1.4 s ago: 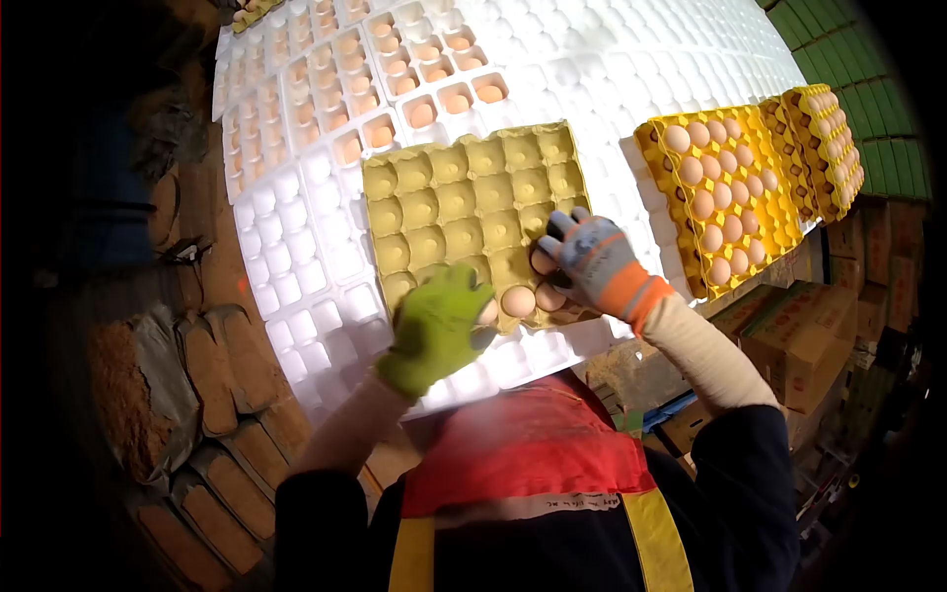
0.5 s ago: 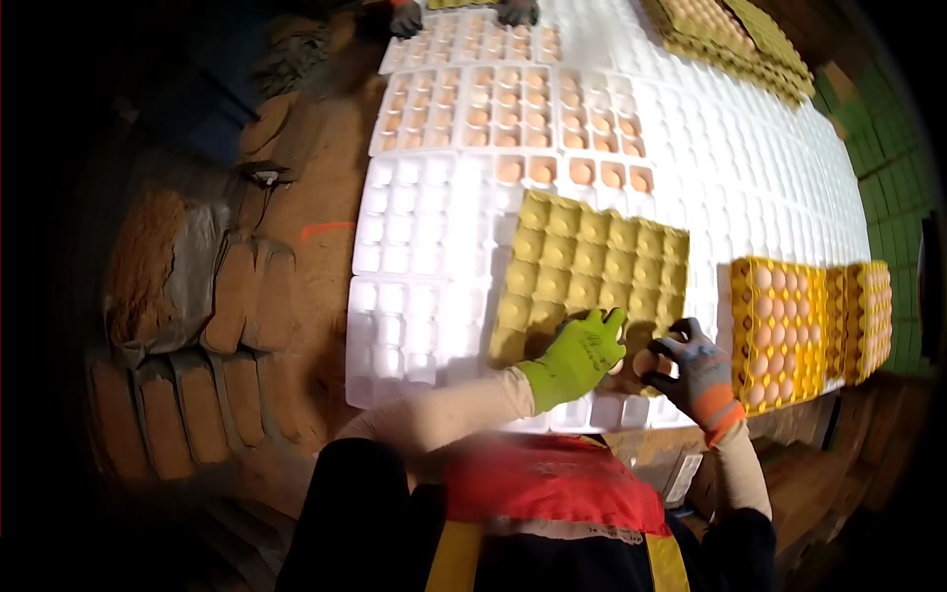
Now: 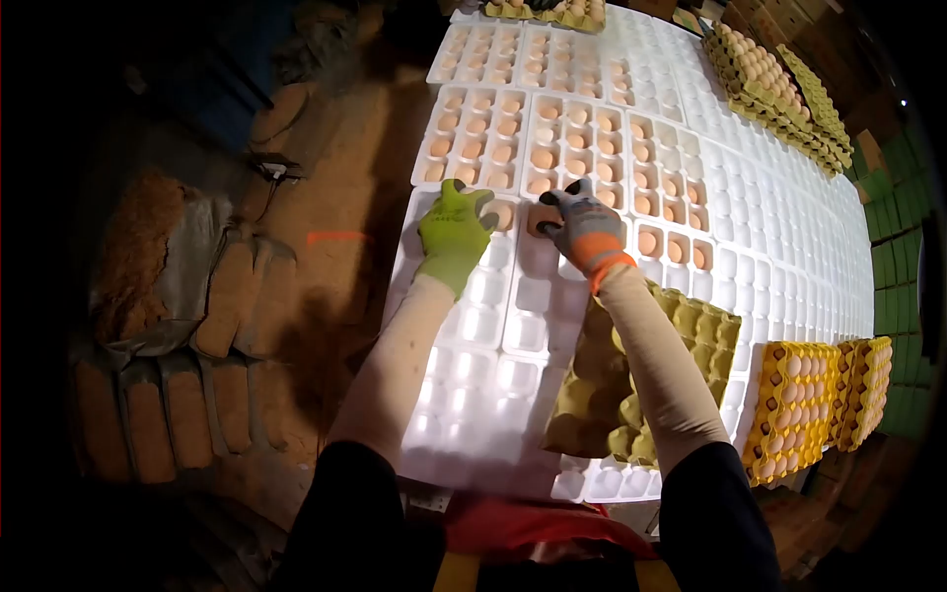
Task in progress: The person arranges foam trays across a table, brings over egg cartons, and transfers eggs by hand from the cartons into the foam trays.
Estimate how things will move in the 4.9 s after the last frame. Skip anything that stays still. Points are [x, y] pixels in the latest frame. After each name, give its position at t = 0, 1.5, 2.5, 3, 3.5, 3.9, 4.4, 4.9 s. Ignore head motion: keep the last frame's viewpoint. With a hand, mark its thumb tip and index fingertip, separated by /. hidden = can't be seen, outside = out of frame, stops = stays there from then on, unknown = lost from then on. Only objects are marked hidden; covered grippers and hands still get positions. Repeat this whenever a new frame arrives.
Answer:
egg with dark mark: hidden [460, 214] [460, 214] [460, 214] [469, 218] [483, 196] [676, 346] [459, 120]
handful of brown eggs: [543, 219] [560, 233] [560, 233] [560, 233] [560, 233] [560, 233] [560, 233] hidden
brown egg: hidden [718, 446] [534, 307] [494, 250] [505, 254] stops
left hand: [490, 221]/[484, 200] [516, 329]/[519, 301] [417, 221]/[431, 206] [384, 228]/[384, 207] [417, 241]/[400, 216] [417, 240]/[401, 218] [419, 238]/[402, 217] [577, 361]/[581, 333]
right hand: [544, 227]/[551, 206] [717, 466]/[729, 433] [512, 319]/[518, 283] [484, 254]/[486, 222] [456, 209]/[477, 209] [470, 199]/[477, 196] [676, 362]/[690, 347] [718, 405]/[726, 395]

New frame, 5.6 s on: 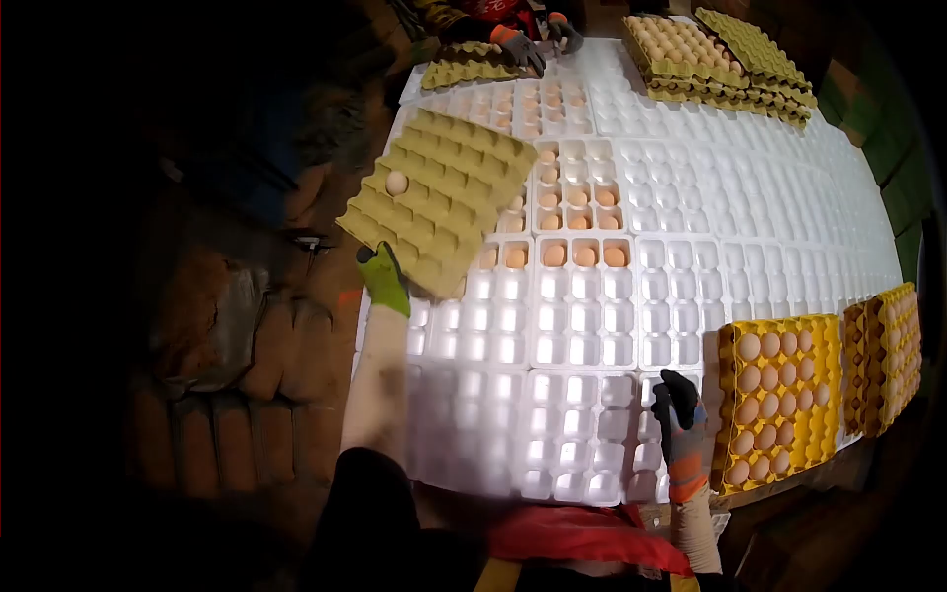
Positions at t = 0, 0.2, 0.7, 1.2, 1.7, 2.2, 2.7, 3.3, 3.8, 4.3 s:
green pulp egg tray: [436, 200] [424, 177] [423, 191] stops
handful of brown eggs: hidden hidden [752, 470] [751, 473] [736, 429] [522, 357] [368, 291] [358, 292] hidden hidden
handful of brown eggs: hidden hidden [774, 468] [812, 466] [814, 442] [667, 398] [473, 325] [390, 302] [415, 309] hidden
left hand: [389, 239]/[392, 229] [393, 230]/[394, 221] [584, 312]/[583, 294] [751, 480]/[754, 454] [744, 442]/[745, 409] [753, 404]/[748, 393] [377, 298]/[360, 288] [361, 310]/[356, 294] [398, 334]/[400, 314] [730, 434]/[726, 402]
right hand: [660, 394]/[663, 376] [654, 412]/[658, 392] [741, 492]/[751, 477] [796, 483]/[814, 451] [808, 448]/[812, 416] [772, 418]/[778, 389] [483, 341]/[475, 308] [391, 307]/[387, 285] [446, 309]/[441, 289] [843, 384]/[844, 381]

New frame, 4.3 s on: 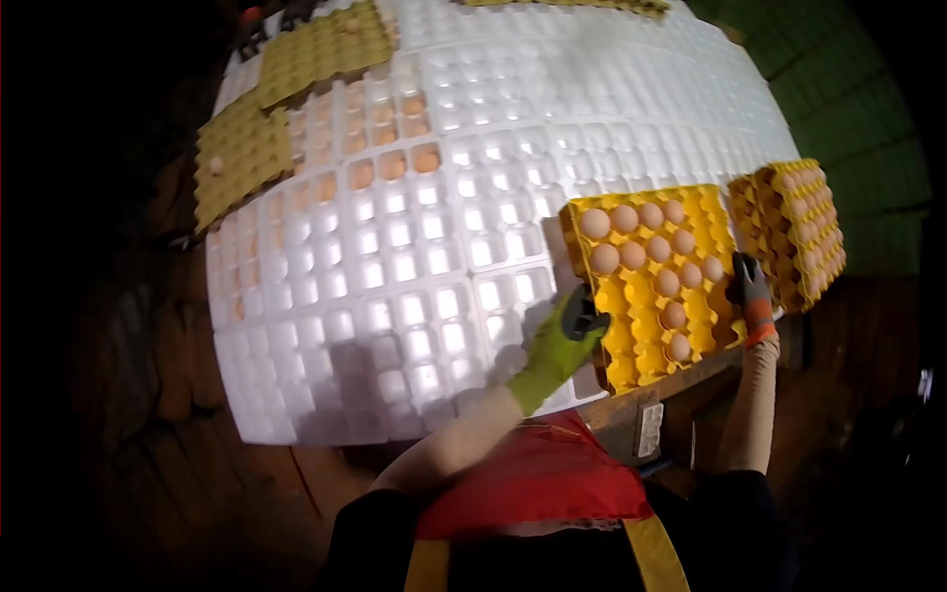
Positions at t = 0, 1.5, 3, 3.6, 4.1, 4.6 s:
yellow plastic egg tray: [657, 281] [396, 316] stops
handful of brown eggs: [678, 346] [387, 399] [228, 347] stops
handful of brown eggs: [701, 272] [420, 318] [251, 303] [255, 322] [260, 338] [260, 338]
handful of brown eggs: hidden hidden hidden [317, 347] [363, 330] [364, 294]
left hand: [597, 325]/[583, 290] [397, 411]/[386, 388] [234, 353]/[217, 342] [213, 335]/[201, 320] [285, 329]/[275, 308] [308, 287]/[298, 262]
right hand: [740, 257]/[741, 255] [435, 335]/[415, 294] [246, 321]/[241, 296] [225, 373]/[216, 354] [373, 344]/[357, 308] [376, 310]/[368, 277]

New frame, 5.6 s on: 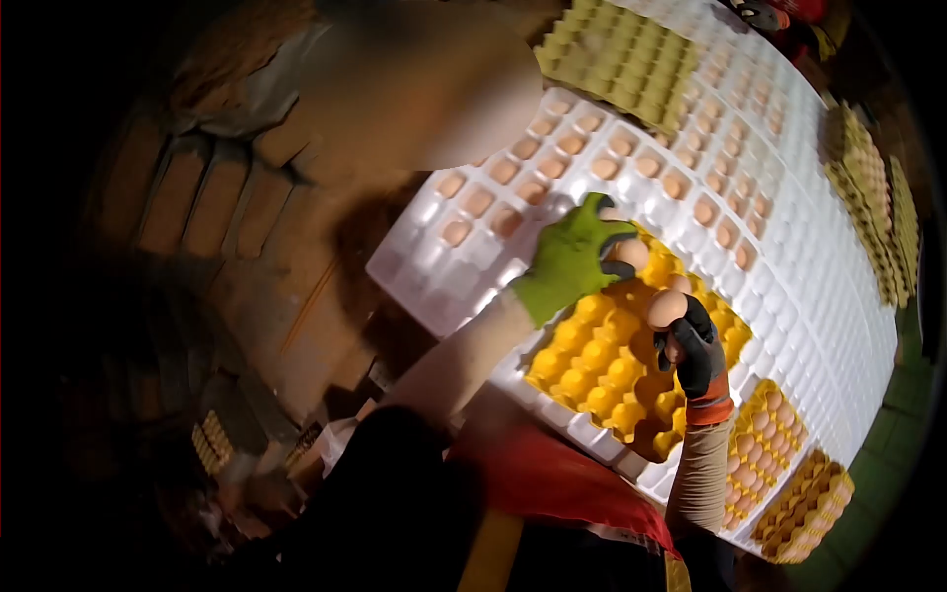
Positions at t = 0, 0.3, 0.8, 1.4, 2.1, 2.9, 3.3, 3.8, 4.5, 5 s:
yellow plastic egg tray: [636, 348] [636, 348] [636, 348] [636, 348] [636, 348] [731, 378] [828, 529] stops
yellow plastic egg tray: [762, 448] [762, 448] [762, 448] [762, 448] [762, 448] [762, 448] [762, 448] [750, 462] [690, 372] [689, 367]
handful of brown eggs: [667, 317] [486, 253] [463, 262] hidden hidden hidden hidden hidden hidden hidden
handful of brown eggs: [627, 250] [419, 211] [404, 237] hidden hidden hidden hidden hidden hidden hidden
left hand: [614, 270]/[618, 230] [424, 221]/[417, 197] [398, 236]/[391, 213] [392, 253]/[395, 234] [371, 257]/[373, 237] [671, 380]/[697, 332] [713, 500]/[738, 483] [735, 466]/[728, 430] [655, 356]/[656, 321] [611, 418]/[628, 395]
right hand: [671, 322]/[657, 302] [492, 271]/[505, 238] [453, 267]/[449, 252] [659, 287]/[677, 243] [420, 295]/[414, 265] [765, 479]/[771, 474] [796, 572]/[789, 574] [778, 476]/[769, 475] [727, 411]/[737, 409] [646, 451]/[681, 430]

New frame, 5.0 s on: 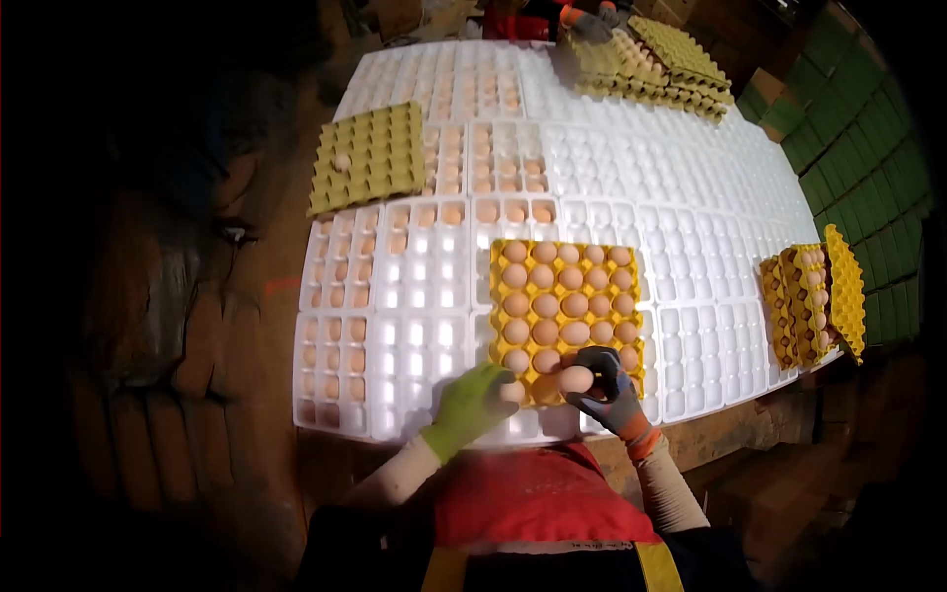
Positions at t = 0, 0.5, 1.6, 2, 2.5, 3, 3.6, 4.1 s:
handful of brown eggs: [511, 391] [508, 364] [420, 249] hidden hidden hidden hidden hidden
handful of brown eggs: [576, 380] [590, 358] [453, 239] [455, 267] hidden hidden hidden hidden
handful of brown eggs: hidden hidden hidden hidden [518, 300] [505, 271] [441, 251] [350, 327]
handful of brown eggs: hidden hidden hidden hidden [545, 300] [565, 264] [525, 253] [433, 312]
left hand: [511, 399]/[508, 374] [511, 371]/[508, 345] [426, 250]/[418, 231] [406, 259]/[410, 239] [515, 315]/[520, 289] [508, 276]/[505, 249] [452, 263]/[438, 238] [390, 326]/[383, 309]
right hand: [561, 399]/[573, 363] [593, 363]/[585, 341] [452, 240]/[453, 226] [434, 287]/[436, 272] [556, 311]/[558, 284] [566, 267]/[563, 247] [527, 264]/[525, 243] [428, 320]/[422, 301]

